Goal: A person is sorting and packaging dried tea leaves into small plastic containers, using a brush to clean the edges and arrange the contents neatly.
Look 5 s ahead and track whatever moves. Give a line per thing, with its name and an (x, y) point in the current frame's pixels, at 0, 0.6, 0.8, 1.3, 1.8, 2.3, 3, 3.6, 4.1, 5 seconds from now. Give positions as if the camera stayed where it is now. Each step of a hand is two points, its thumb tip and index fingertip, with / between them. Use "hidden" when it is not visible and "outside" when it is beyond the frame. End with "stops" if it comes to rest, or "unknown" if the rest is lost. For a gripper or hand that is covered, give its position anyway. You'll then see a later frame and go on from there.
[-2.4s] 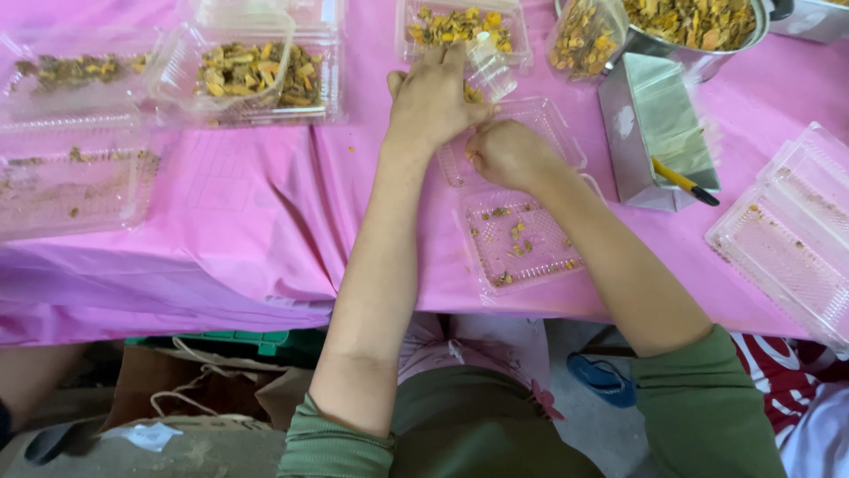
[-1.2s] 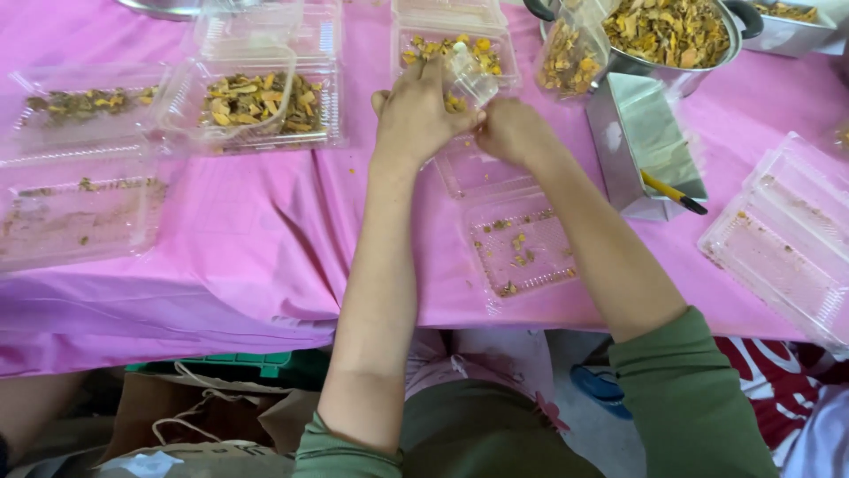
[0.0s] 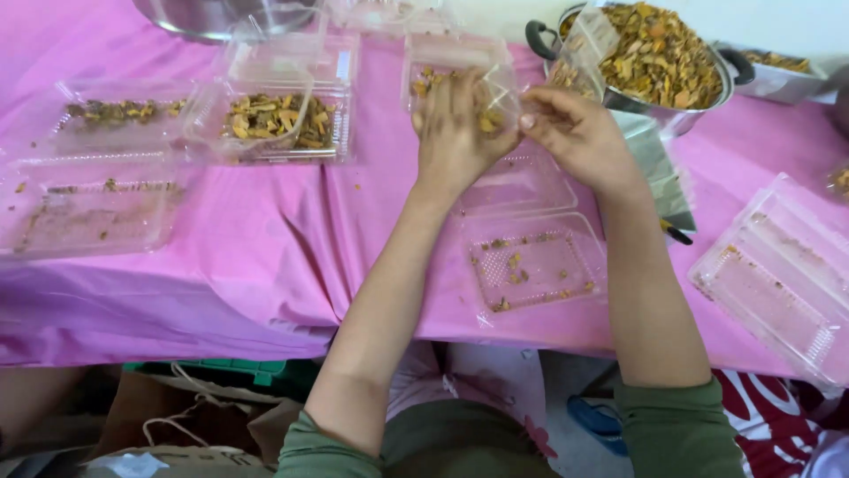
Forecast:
small clear zip bag of dried pieces: (494, 106) (524, 172) (535, 168) (527, 168) (520, 166) (528, 169) (527, 170) (520, 162) (537, 171) (541, 177)
left hand: (521, 134)/(482, 76) (550, 136)/(544, 125) (544, 128)/(541, 129) (563, 135)/(550, 131) (540, 127)/(525, 135) (537, 131)/(528, 135) (541, 133)/(544, 130) (535, 116)/(527, 117) (522, 122)/(518, 131) (540, 142)/(540, 137)
right hand: (521, 124)/(523, 93) (541, 150)/(553, 123) (546, 140)/(565, 104) (543, 141)/(545, 133) (549, 135)/(548, 133) (553, 136)/(555, 138) (551, 136)/(552, 138) (553, 129)/(552, 119) (561, 127)/(558, 135) (544, 137)/(546, 131)

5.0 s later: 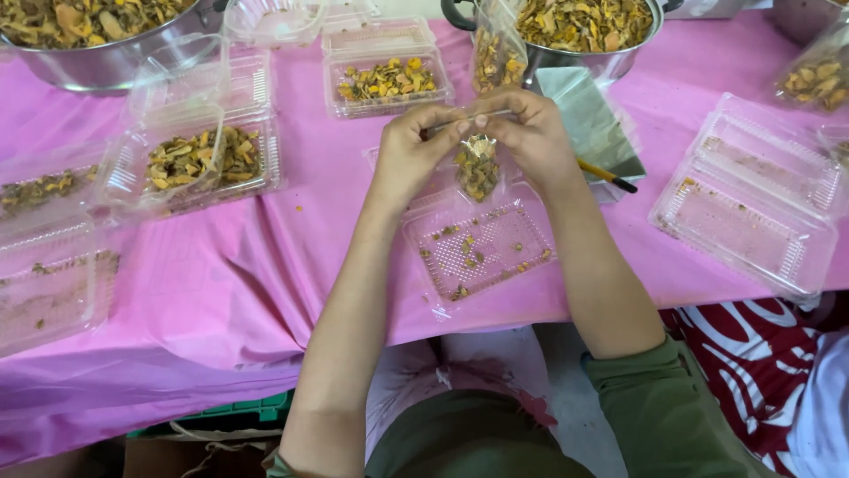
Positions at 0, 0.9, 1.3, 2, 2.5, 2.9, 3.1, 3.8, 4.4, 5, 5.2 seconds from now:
small clear zip bag of dried pieces: (478, 161) (474, 158) (479, 146) (546, 93) (554, 89) (544, 83) stops
left hand: (469, 124)/(469, 119) (462, 112)/(458, 120) (447, 98)/(413, 134) (396, 88)/(378, 125) (381, 109)/(370, 109) (381, 148)/(373, 131) (375, 151)/(376, 128) (382, 138)/(375, 132) (397, 138)/(388, 148) (335, 70)/(325, 67) (297, 35)/(291, 16)
right hand: (471, 120)/(470, 113) (473, 113)/(471, 108) (506, 74)/(524, 86) (584, 55)/(589, 61) (579, 82)/(589, 81) (568, 85)/(594, 64) (573, 238)/(578, 200) (550, 276)/(555, 254) (546, 275)/(555, 259) (576, 274)/(579, 229) (586, 270)/(585, 232)

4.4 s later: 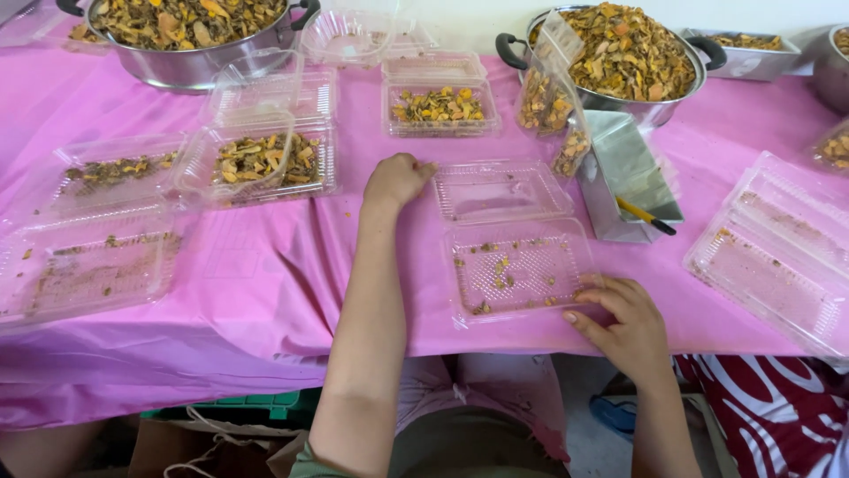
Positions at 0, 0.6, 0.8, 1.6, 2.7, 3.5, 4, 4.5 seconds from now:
clear rounded clamshell container: (350, 35) (350, 35) (350, 35) outside hidden hidden (481, 136) (512, 189)
empty clear rectangular clamshell: (409, 35) (409, 35) (409, 35) (404, 31) (505, 101) (518, 191) stops
left hand: (435, 172)/(424, 179) (385, 105)/(376, 102) (355, 72)/(351, 55) outside unknown
right hand: (567, 316)/(578, 301) (597, 319)/(603, 275) (609, 315)/(610, 279) (409, 73)/(405, 51) (505, 141)/(485, 142) (505, 163)/(511, 158) (610, 275)/(600, 240) (560, 325)/(574, 246)

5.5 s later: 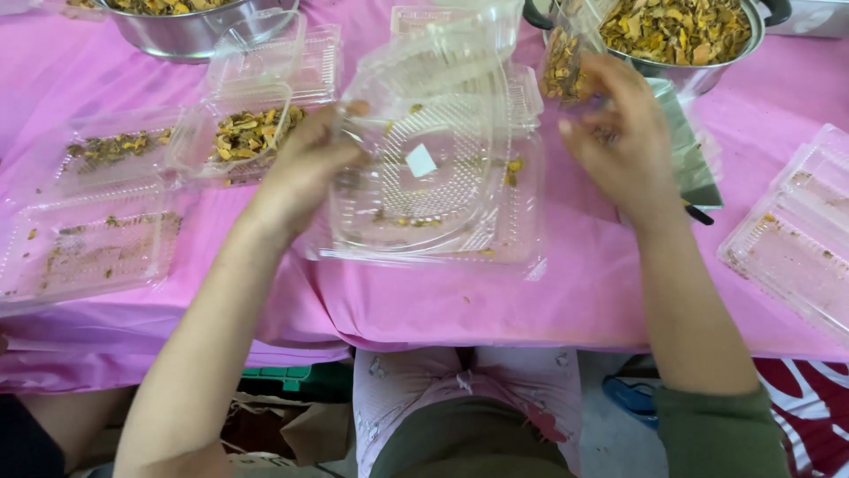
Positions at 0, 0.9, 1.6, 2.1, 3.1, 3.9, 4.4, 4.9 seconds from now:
clear rectangular clamshell with crumbs: (435, 179) (307, 15) (434, 33) (390, 56) stops
clear rounded clamshell container: (431, 133) outside (426, 2) (392, 35) stops
empty clear rectangular clamshell: (436, 170) (304, 2) (434, 24) (390, 50) stops
clear clamshell of yellow dried pieces: (431, 27) (451, 96) (485, 179) (489, 178) (491, 173) (486, 148) (466, 139) (492, 139)
clear clamshell with fewer yellow dried pieces: hidden (452, 103) (485, 186) (488, 184) (492, 180) (487, 155) (466, 147) (448, 161)
left hand: (366, 152)/(373, 116) outside outside (338, 17)/(332, 5) (431, 154)/(415, 141) (410, 147)/(410, 131) (389, 134)/(388, 127) (405, 150)/(384, 135)
right hand: (562, 119)/(580, 65) (482, 151)/(480, 144) (548, 261)/(535, 244) (554, 259)/(539, 245) (544, 179)/(559, 148) (551, 132)/(559, 118) (533, 109)/(545, 74) (568, 108)/(567, 81)

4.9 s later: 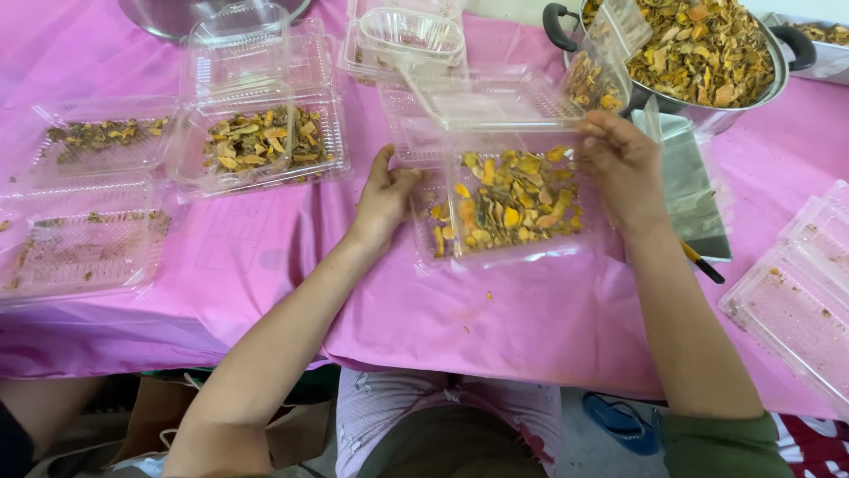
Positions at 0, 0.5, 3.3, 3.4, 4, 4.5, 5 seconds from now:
clear clamshell of yellow dried pieces: (507, 166) (546, 204) (509, 273) stops
clear clamshell with fewer yellow dried pieces: (458, 179) (384, 137) (428, 54) stops
small empty clear zip bag: hidden hidden hidden hidden (736, 134) (718, 169) (698, 222)
left hand: (416, 169)/(394, 147) (305, 103)/(279, 74) (438, 176)/(432, 157) (436, 177)/(431, 159) (428, 176)/(430, 152) (425, 169)/(430, 141) (433, 194)/(429, 162)
right hand: (588, 143)/(591, 114) (646, 190)/(640, 162) (739, 171)/(743, 186) (730, 176)/(739, 196) (821, 177)/(815, 183) (798, 178)/(798, 192) (642, 281)/(628, 277)

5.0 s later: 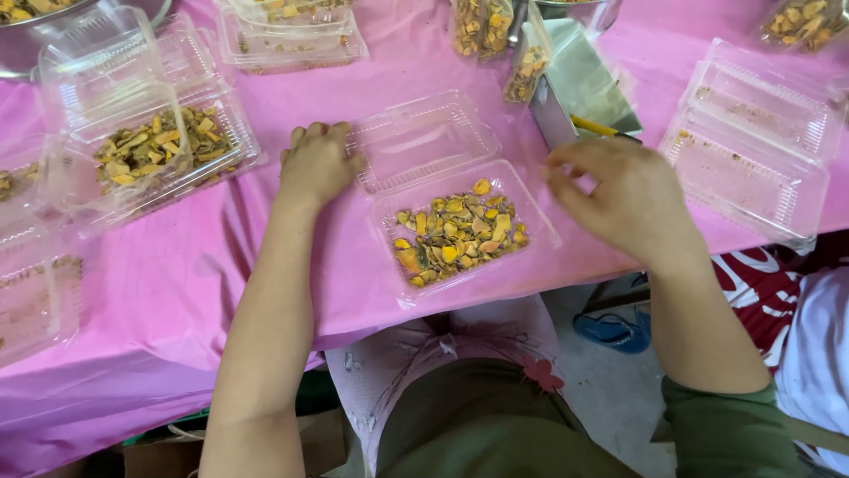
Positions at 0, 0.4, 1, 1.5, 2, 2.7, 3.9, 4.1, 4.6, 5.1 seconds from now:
yellow-handled brush: (597, 129) (594, 130) (567, 104) (542, 81) (556, 86) (513, 161) (517, 177) (508, 183) (516, 196) (497, 207)
small dried yellow-brown slice: hidden hidden hidden hidden (436, 207) (424, 141) (430, 182) (433, 180) (430, 153) (422, 139)
left hand: (361, 155)/(350, 128) (341, 145)/(335, 120) (392, 152)/(383, 123) (443, 209)/(407, 222) (441, 209)/(448, 201) (424, 146)/(437, 151) (421, 180)/(441, 171) (426, 185)/(441, 176) (430, 161)/(445, 144) (417, 146)/(431, 123)
right hand: (562, 160)/(551, 162) (605, 155)/(607, 131) (745, 5)/(727, 43) (642, 34)/(604, 40) (645, 27)/(603, 60) (558, 155)/(529, 159) (531, 158)/(548, 162) (517, 168)/(533, 173) (551, 194)/(550, 191) (537, 200)/(532, 182)

